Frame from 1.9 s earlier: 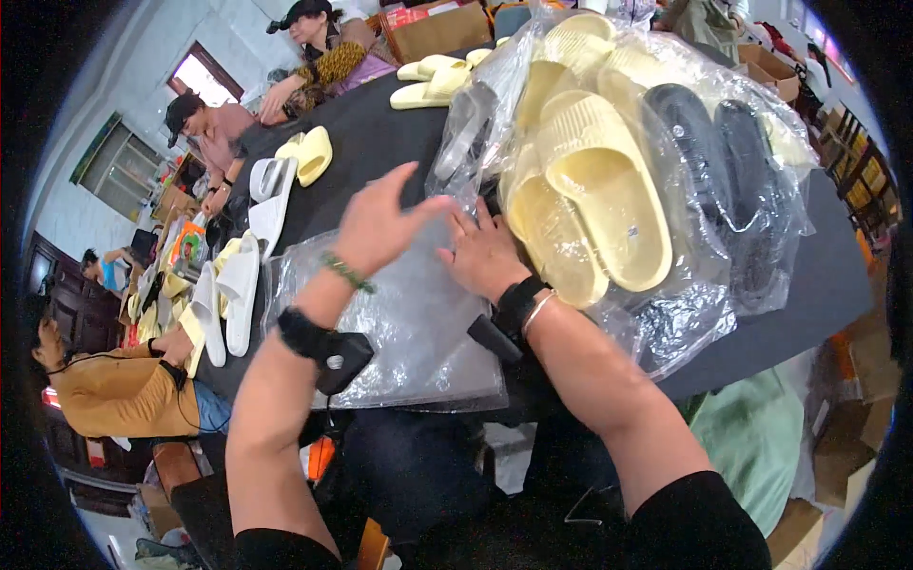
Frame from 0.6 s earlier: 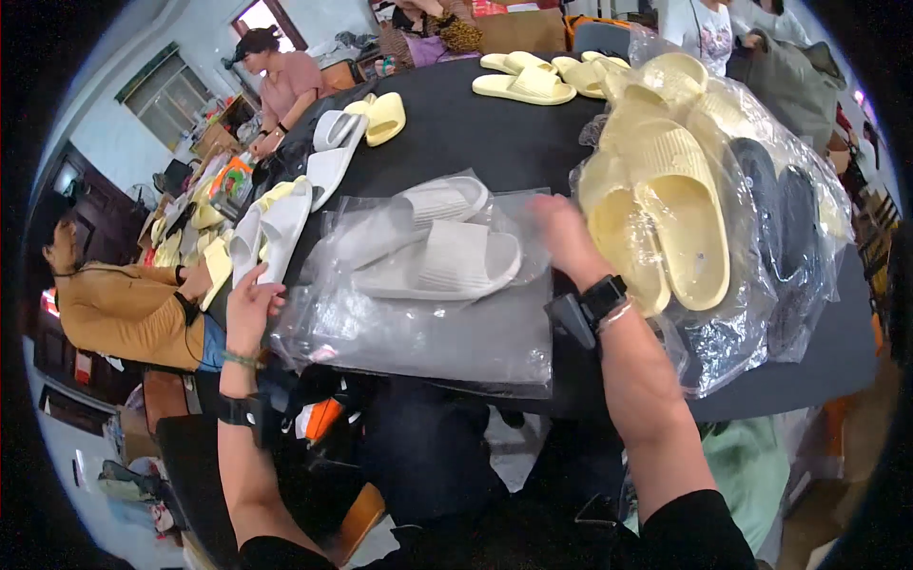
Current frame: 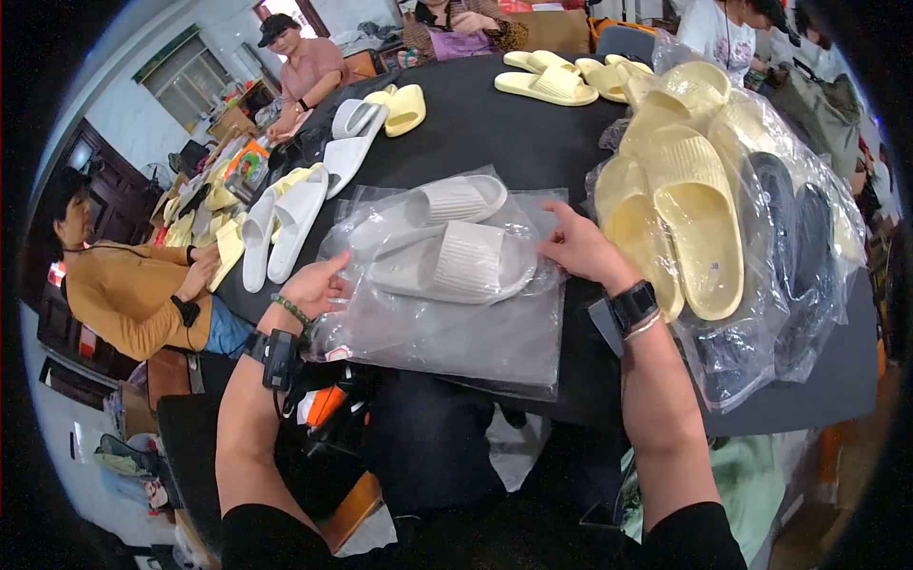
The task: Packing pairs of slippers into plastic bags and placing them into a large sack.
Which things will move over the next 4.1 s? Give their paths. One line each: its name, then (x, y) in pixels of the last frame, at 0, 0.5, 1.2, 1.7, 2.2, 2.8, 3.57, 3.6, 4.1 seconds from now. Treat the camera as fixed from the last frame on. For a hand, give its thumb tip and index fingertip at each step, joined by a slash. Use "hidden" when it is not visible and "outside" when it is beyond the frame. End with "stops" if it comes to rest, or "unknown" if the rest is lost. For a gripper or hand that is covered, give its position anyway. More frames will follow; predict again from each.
pair of white slippers: (445, 242) (453, 289) (462, 294) (466, 271) (456, 269) (456, 269) (465, 269) (467, 270) (419, 264)
clear plastic bag: (437, 252) (428, 302) (437, 302) (438, 279) (417, 283) (437, 277) (448, 278) stops
left hand: (346, 251)/(351, 268) (341, 249)/(350, 260) (333, 238)/(334, 247) (330, 212)/(333, 226) (306, 264)/(318, 254) (427, 280)/(442, 217) (432, 276)/(440, 243) (437, 276)/(446, 239) (393, 270)/(408, 246)
right hand: (540, 246)/(545, 210) (525, 339)/(516, 327) (557, 233)/(562, 230) (528, 251)/(544, 191) (543, 326)/(539, 217) (551, 324)/(546, 220) (549, 328)/(544, 223) stops

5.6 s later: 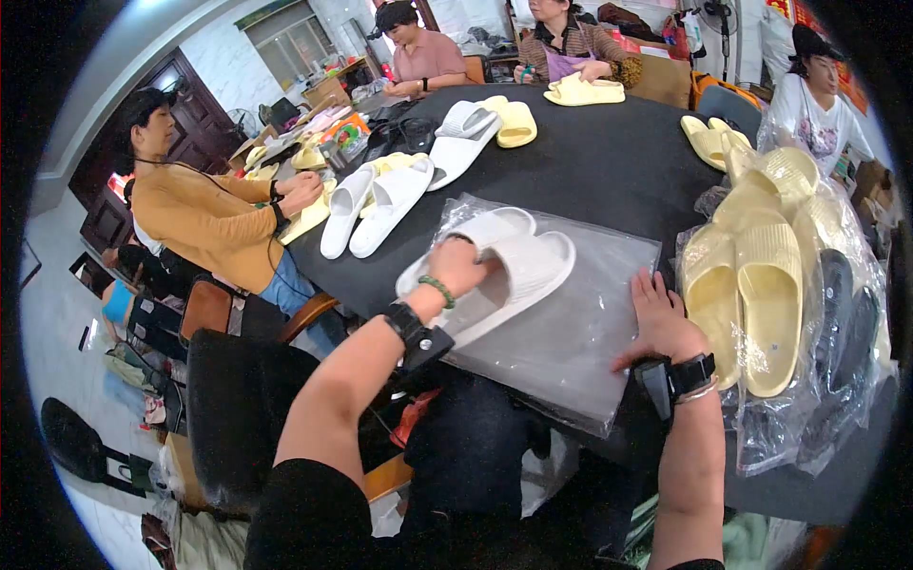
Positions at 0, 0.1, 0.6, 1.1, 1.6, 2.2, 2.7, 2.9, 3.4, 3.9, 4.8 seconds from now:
pair of white slippers: (489, 268) (478, 266) (380, 137) (376, 180) stops
pair of yellow slippers: (742, 302) (742, 302) (742, 302) (742, 302) (740, 303) (711, 195) (494, 250) (494, 250) (488, 252) (540, 247) (553, 289)
clear plastic bag: (745, 331) (745, 331) (745, 331) (745, 331) (742, 328) (702, 213) (484, 254) (484, 254) (481, 255) (532, 244) (536, 286)
left hand: (493, 263)/(474, 261) (479, 263)/(461, 257) (373, 142)/(361, 132) (624, 282)/(622, 256) (723, 290)/(706, 233) (658, 123)/(683, 105) (482, 216)/(522, 190) (438, 208)/(416, 179) (438, 216)/(412, 219) (465, 133)/(483, 137) (452, 192)/(454, 155)
right hand: (619, 374)/(643, 276) (621, 375)/(646, 278) (621, 374)/(647, 279) (620, 372)/(642, 283) (626, 346)/(631, 330) (621, 318)/(627, 283) (612, 374)/(630, 279) (614, 372)/(629, 278) (615, 374)/(630, 283) (622, 369)/(639, 280) (624, 333)/(616, 279)

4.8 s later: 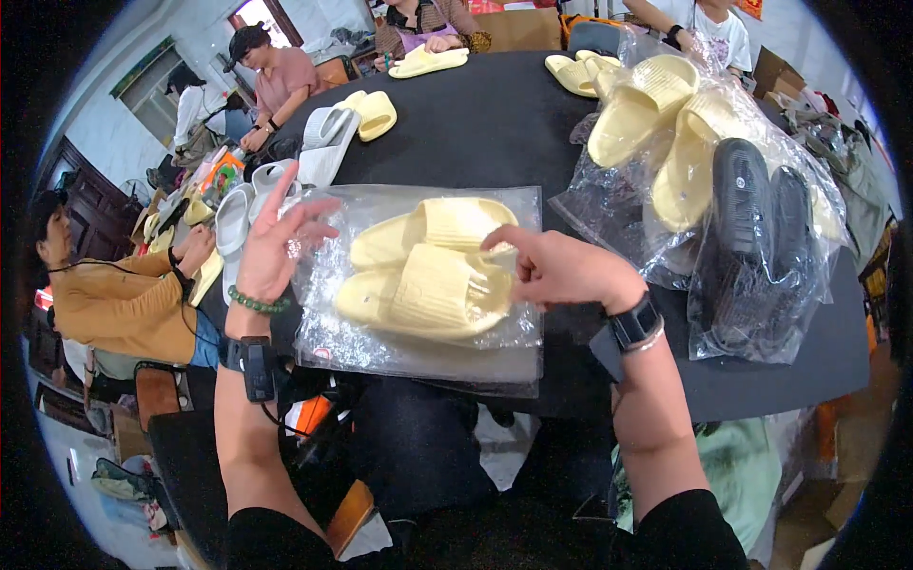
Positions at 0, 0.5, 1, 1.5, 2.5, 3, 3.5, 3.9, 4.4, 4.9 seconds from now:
pair of yellow slippers: (428, 268) (429, 282) (445, 278) (442, 273) (442, 273) (442, 273) (442, 273) (456, 264) (478, 254) (420, 270)
clear plastic bag: (411, 271) (415, 281) (426, 280) (425, 281) (407, 280) (405, 278) (394, 284) (420, 267) (431, 265) (417, 279)
left hand: (304, 207)/(302, 168) (312, 212)/(305, 164) (306, 226)/(351, 249) (304, 243)/(302, 218) (310, 273)/(316, 248) (338, 194)/(339, 181) (339, 257)/(366, 238) (436, 261)/(444, 228) (488, 256)/(491, 232) (431, 251)/(436, 240)
right hand: (517, 289)/(493, 237) (521, 313)/(508, 287) (519, 292)/(512, 213) (539, 324)/(525, 217) (544, 323)/(522, 216) (562, 316)/(531, 205) (570, 307)/(537, 202) (583, 287)/(544, 199) (577, 295)/(547, 197) (572, 290)/(547, 205)

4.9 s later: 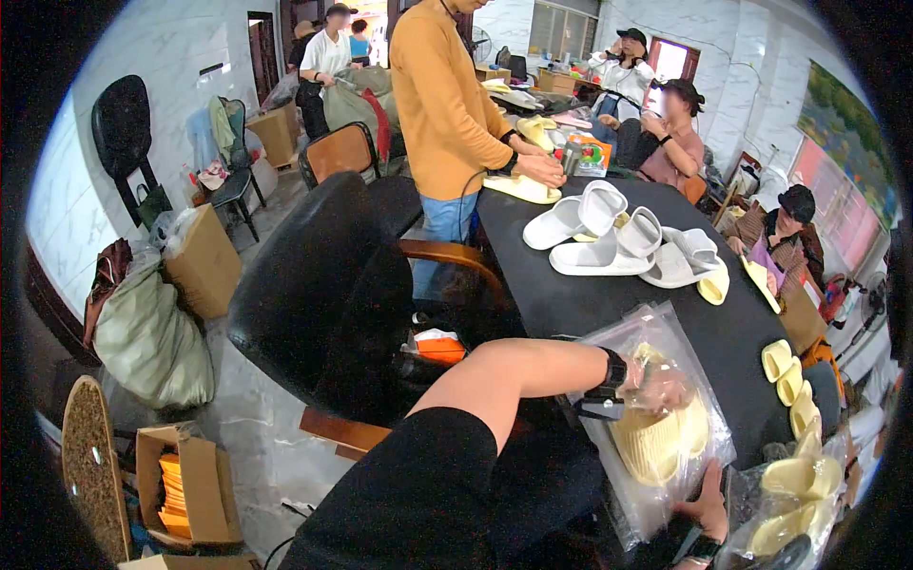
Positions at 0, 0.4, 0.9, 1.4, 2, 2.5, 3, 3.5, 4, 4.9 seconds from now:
pair of yellow slippers: (658, 416) (673, 417) (652, 419) (546, 264) (706, 378) (616, 359) (593, 331) (646, 259) stops
clear plastic bag: (656, 420) (666, 427) (667, 429) (650, 418) (657, 448) (657, 448) (657, 448) (657, 448) (655, 430) (655, 427)
left hand: (666, 410)/(672, 408) (672, 410)/(689, 410) (651, 401)/(659, 403) (552, 253)/(557, 254) (707, 375)/(707, 368) (622, 353)/(621, 350) (602, 324)/(600, 322) (669, 192)/(684, 180) (589, 353)/(568, 353) (585, 319)/(582, 309)
right hand: (672, 515)/(718, 462) (681, 498)/(745, 448) (647, 513)/(709, 460) (644, 509)/(701, 454) (641, 517)/(695, 457) (640, 507)/(700, 452) stops

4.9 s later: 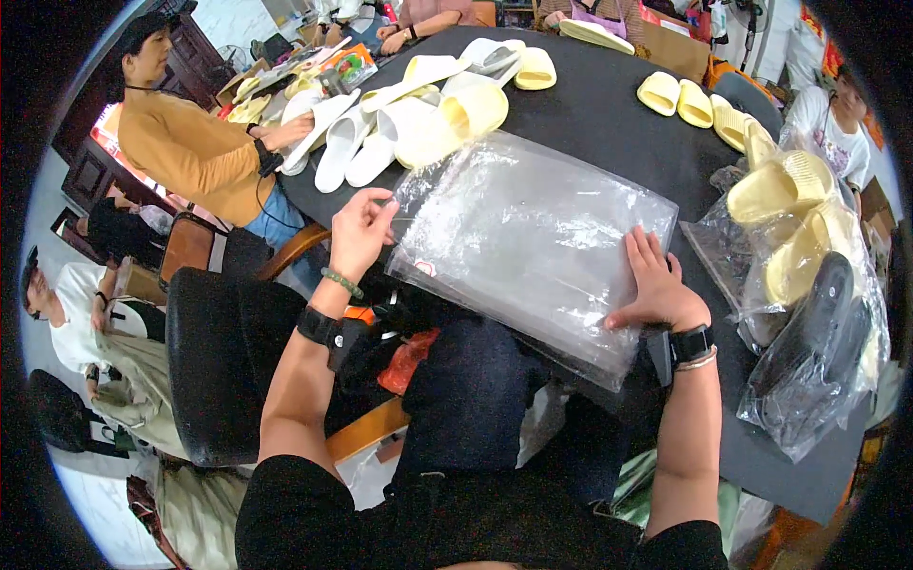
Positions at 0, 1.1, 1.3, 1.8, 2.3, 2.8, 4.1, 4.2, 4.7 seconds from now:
clear plastic bag: (532, 249) (549, 235) (539, 232) (554, 237) (556, 225) (556, 212) stops
bagged pair of yellow slippers: (793, 218) (793, 218) (793, 218) (793, 218) (793, 218) (793, 218) (776, 212) (774, 213) (621, 133)
large green woven sack: (635, 490) (635, 490) (635, 490) (635, 490) (635, 490) (635, 490) (648, 553) stops
left hand: (397, 206)/(391, 200) (517, 288)/(528, 245) (517, 288)/(526, 243) (518, 318)/(548, 274) (493, 279)/(521, 254) (459, 260)/(490, 230) (738, 300)/(763, 264) (756, 250)/(766, 234) (550, 38)/(573, 28)

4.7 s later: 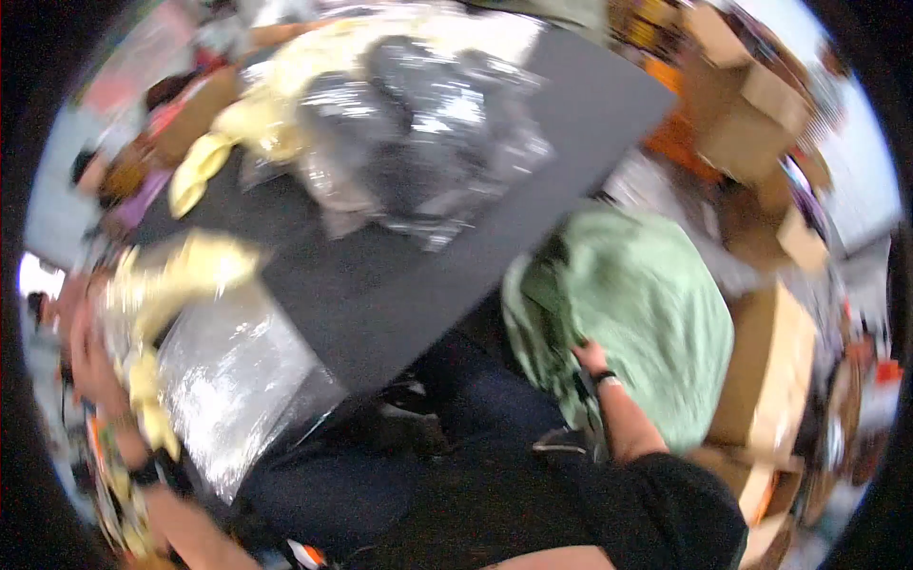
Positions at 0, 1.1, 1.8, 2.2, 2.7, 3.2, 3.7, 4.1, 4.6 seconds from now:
bagged pair of yellow slippers: (178, 278) (219, 329) stops
large green woven sack: (628, 321) (617, 324) (616, 323) (652, 309) (641, 339) (638, 352) (624, 337) (632, 316) (650, 308)
left hand: (93, 337)/(90, 311) (399, 438)/(415, 401) (356, 506)/(345, 474) (369, 494)/(357, 463) (503, 360)/(497, 347) (487, 312)/(488, 316) (499, 282)/(508, 283) (512, 278)/(519, 277) (548, 266)/(552, 267)
right hand: (571, 346)/(578, 344) (751, 298)/(750, 296) (560, 379)/(552, 370) (564, 351)/(566, 337) (505, 379)/(511, 356) (520, 394)/(533, 350) (539, 413)/(550, 394) (558, 416)/(556, 388) (565, 418)/(570, 398)

